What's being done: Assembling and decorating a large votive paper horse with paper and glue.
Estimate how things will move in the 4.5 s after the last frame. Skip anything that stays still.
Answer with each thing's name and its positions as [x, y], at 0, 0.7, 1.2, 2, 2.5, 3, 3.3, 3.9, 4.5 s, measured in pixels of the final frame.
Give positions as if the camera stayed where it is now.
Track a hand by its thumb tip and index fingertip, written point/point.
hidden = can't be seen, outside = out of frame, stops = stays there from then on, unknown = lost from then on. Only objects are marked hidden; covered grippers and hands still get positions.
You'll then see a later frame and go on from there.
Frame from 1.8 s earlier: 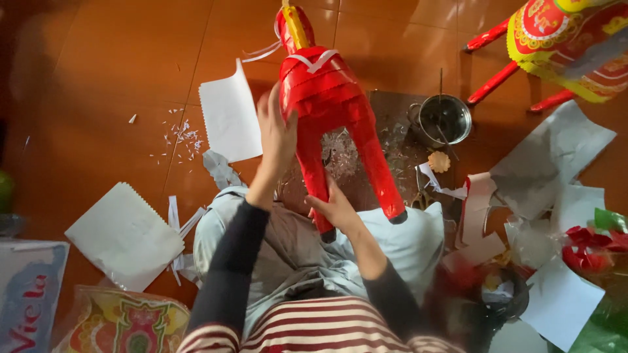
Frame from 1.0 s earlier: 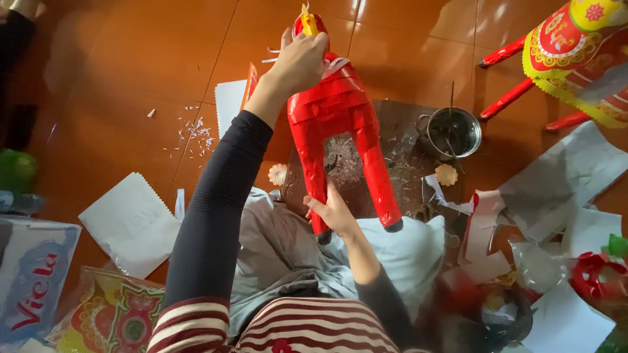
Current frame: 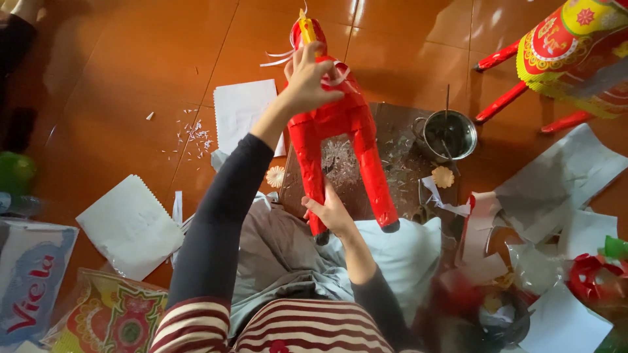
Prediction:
red paper horse: [329, 103] [327, 102] [337, 98] [302, 102] [267, 99] [265, 111] [247, 125] [266, 120] [336, 90]
left hand: [339, 97]/[332, 80] [307, 103]/[305, 86] [347, 85]/[332, 66] [349, 131]/[346, 107] [336, 148]/[334, 135] [336, 99]/[327, 75] [328, 96]/[323, 72] [326, 202]/[316, 191] [291, 158]/[279, 140]
right hand: [303, 200]/[313, 172] [309, 195]/[317, 172] [309, 196]/[316, 176] [308, 197]/[317, 174] [307, 192]/[314, 174] [305, 195]/[312, 178] [304, 197]/[309, 178] [318, 193]/[322, 174] [371, 178]/[378, 164]

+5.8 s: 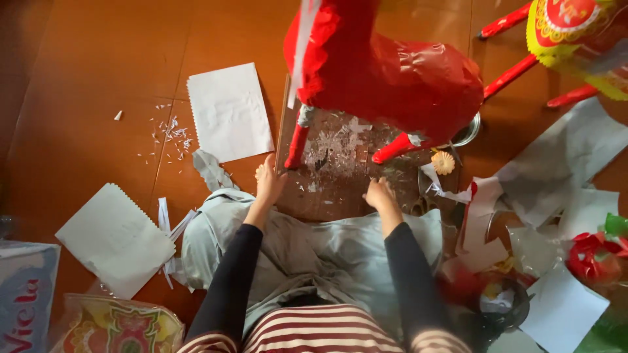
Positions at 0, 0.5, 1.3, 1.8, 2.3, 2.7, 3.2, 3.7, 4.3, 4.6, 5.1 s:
printed paper saddle panel: [231, 112] [231, 112] [231, 112] [244, 106] [256, 164] [321, 182] [352, 194] [396, 139] [397, 124] stops
left hand: [286, 175]/[271, 153] [257, 169]/[254, 168] [258, 148]/[258, 146] [276, 149]/[276, 145] [290, 163]/[290, 163] [317, 230]/[322, 220] [315, 147]/[316, 144] [328, 102]/[327, 105] [334, 94]/[323, 97] [402, 106]/[418, 90] [448, 75]/[432, 48]
right hand: [362, 193]/[372, 183] [489, 1]/[492, 2] [393, 178]/[393, 164] [417, 237]/[417, 231] [332, 204]/[330, 181] [342, 221]/[330, 207] [410, 201]/[409, 192] [474, 138]/[477, 137] [473, 119]/[476, 123] [474, 114]/[475, 123] [479, 112]/[483, 110]

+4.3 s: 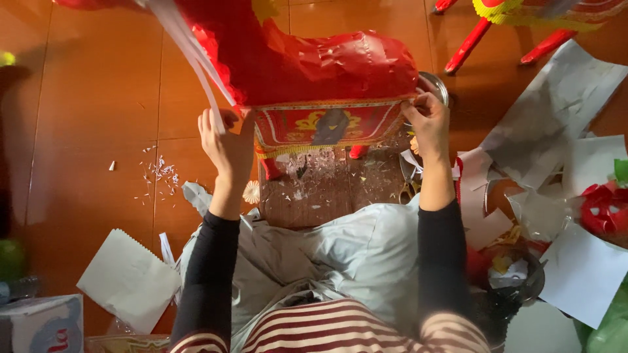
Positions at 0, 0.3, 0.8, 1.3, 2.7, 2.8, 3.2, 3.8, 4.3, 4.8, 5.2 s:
red paper horse: [319, 71] [319, 71] [319, 71] [319, 71] [304, 75] [303, 75] [310, 81] [374, 67] [348, 64] [304, 61] [291, 97]
printed paper saddle panel: [329, 126] [330, 122] [332, 123] [329, 124] [317, 119] [316, 119] [319, 129] [221, 54] stops
left hand: [253, 113]/[241, 119] [325, 108]/[332, 90] [361, 67]/[340, 45] [357, 67]/[339, 48] [265, 108]/[199, 54] [263, 104]/[202, 44] [243, 113]/[209, 58] [298, 159]/[302, 156] [314, 177]/[310, 169] [259, 178]/[253, 173] [271, 168]/[260, 160]
right hand: [404, 103]/[410, 106] [404, 97]/[410, 107] [410, 95]/[414, 92] [410, 90]/[415, 88] [283, 96]/[304, 44] [286, 96]/[308, 45] [289, 98]/[309, 44] [272, 172]/[267, 150] [282, 91]/[301, 71] [308, 131]/[305, 112] [326, 128]/[328, 123]

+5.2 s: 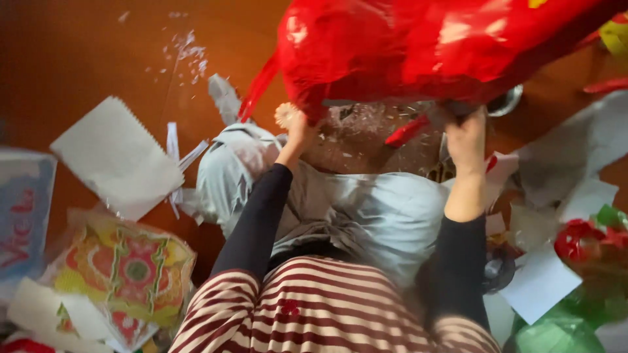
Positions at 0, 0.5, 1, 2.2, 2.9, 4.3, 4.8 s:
red paper horse: [397, 54] [408, 62] [413, 43] stops
glue brush stick: hidden hidden hidden [490, 112] [525, 142] outside outside
left hand: [325, 119]/[315, 106] [315, 116]/[310, 98] [140, 179]/[140, 183] [248, 124]/[246, 122] [262, 134]/[258, 131] [272, 131]/[268, 127] [314, 31]/[315, 22]
right hand: [437, 111]/[443, 106] [447, 112]/[451, 109] [405, 156]/[408, 156] [479, 125]/[486, 121] [538, 187]/[527, 177] outside outside

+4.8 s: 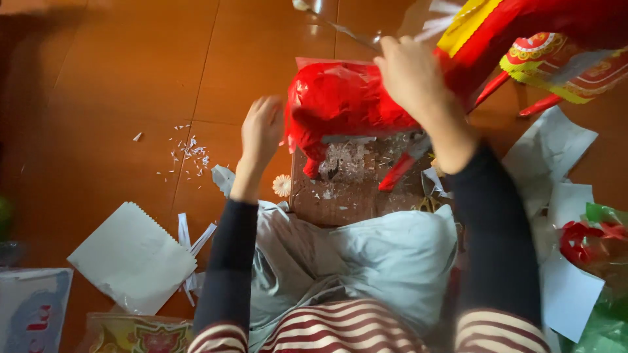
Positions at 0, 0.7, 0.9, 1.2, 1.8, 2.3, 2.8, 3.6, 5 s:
red paper horse: [373, 98] [373, 94] [374, 94] [367, 97] [370, 118] [362, 134] [360, 153] [376, 122] [368, 116]
glue brush stick: [343, 30] [325, 38] [326, 36] [340, 43] [446, 155] [495, 187] [434, 214] [321, 187] hidden
left hand: [280, 110]/[279, 104] [315, 52]/[310, 65] [313, 50]/[309, 66] [292, 47]/[288, 48] [285, 188]/[275, 178] [312, 199]/[300, 182] [310, 193]/[304, 183] [311, 191]/[299, 174] [160, 320]/[151, 318]
right hand: [378, 57]/[385, 52] [352, 60]/[360, 62] [353, 59]/[361, 61] [352, 54]/[360, 57] [429, 194]/[428, 190] [464, 224]/[459, 211] [425, 248]/[420, 240] [344, 214]/[340, 209] [452, 241]/[451, 235]

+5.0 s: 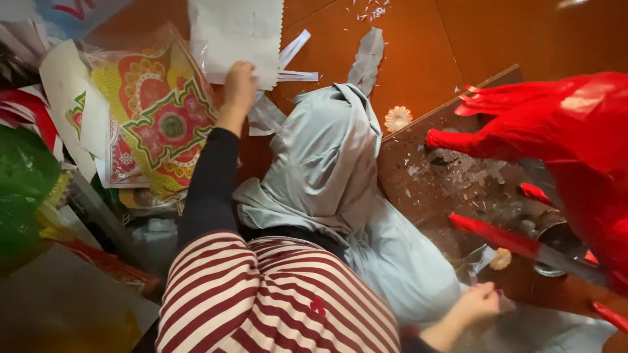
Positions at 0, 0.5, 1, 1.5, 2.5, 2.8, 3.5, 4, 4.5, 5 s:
red paper horse: [574, 157] [574, 157] [574, 157] [574, 157] [574, 157] [574, 157] [574, 157] [555, 157] [554, 159] [574, 154]
printed paper saddle panel: [237, 37] [219, 26] [200, 6] [413, 138] [524, 248] [556, 235] [591, 254] [610, 274] [602, 264] [587, 252]
left hand: [254, 76]/[251, 66] [267, 70]/[252, 57] [218, 20]/[219, 23] [329, 155]/[348, 141] [517, 138]/[514, 148] [537, 130]/[525, 134] [620, 217]/outside outside outside outside

